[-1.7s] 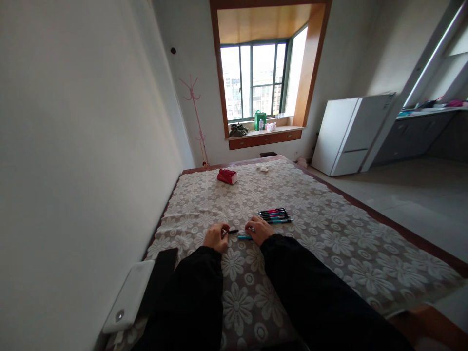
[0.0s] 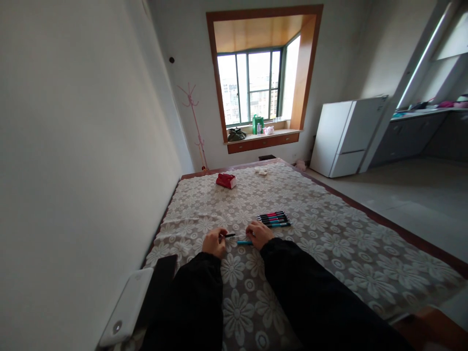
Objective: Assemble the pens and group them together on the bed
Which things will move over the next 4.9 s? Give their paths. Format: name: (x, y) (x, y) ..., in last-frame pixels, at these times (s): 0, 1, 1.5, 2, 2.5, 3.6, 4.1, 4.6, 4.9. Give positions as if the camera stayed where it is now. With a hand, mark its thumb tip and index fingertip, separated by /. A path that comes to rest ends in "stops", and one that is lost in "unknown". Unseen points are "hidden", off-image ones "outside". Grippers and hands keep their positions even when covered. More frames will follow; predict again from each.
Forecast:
left hand: (222, 239)/(227, 234) (225, 236)/(226, 231) (222, 237)/(224, 232) (222, 236)/(224, 232) (226, 237)/(227, 234) (231, 237)/(233, 234) (231, 243)/(235, 236) (224, 239)/(230, 233) (222, 237)/(228, 232)
right hand: (249, 234)/(246, 234) (249, 233)/(247, 234) (250, 231)/(248, 233) (251, 231)/(248, 232) (250, 232)/(247, 234) (242, 240)/(241, 239) (247, 234)/(243, 236) (244, 246)/(240, 245) (248, 232)/(245, 232)

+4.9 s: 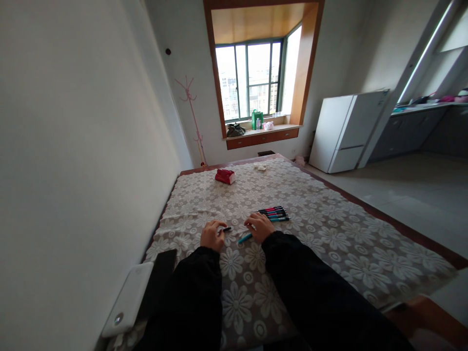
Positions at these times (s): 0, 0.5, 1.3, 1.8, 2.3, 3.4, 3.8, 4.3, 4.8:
right hand: (247, 227)/(244, 227) (247, 229)/(246, 229) (251, 227)/(250, 228) (250, 227)/(249, 228) (248, 229)/(247, 229) (250, 224)/(248, 224) (247, 217)/(250, 218) (247, 221)/(248, 221) (249, 223)/(247, 223)

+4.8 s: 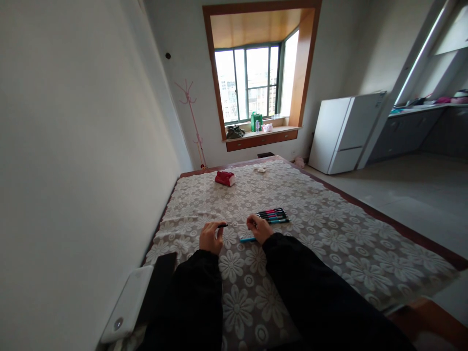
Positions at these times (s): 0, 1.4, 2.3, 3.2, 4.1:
black pen grip section: (223, 225) (227, 228) stops
left hand: (222, 229)/(227, 225) (225, 232)/(231, 228) (226, 232)/(230, 227) (229, 235)/(233, 231) (227, 236)/(233, 232)

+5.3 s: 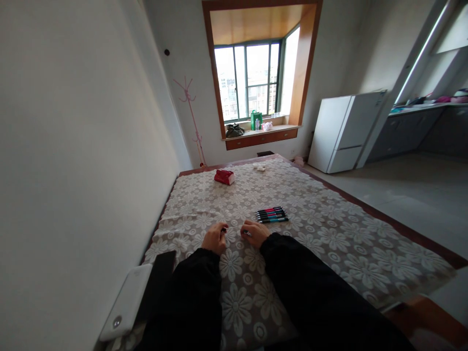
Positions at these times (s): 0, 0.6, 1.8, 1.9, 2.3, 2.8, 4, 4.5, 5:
blue pen barrel: hidden (248, 228) (245, 233) (245, 233) (245, 232) (243, 226) (241, 230) stops
left hand: (222, 235)/(229, 228) (224, 236)/(231, 230) (236, 236)/(237, 235) (236, 236)/(236, 235) (236, 236)/(237, 233) (233, 232)/(234, 232) (234, 234)/(236, 234) (228, 242)/(236, 230) (227, 237)/(233, 229)

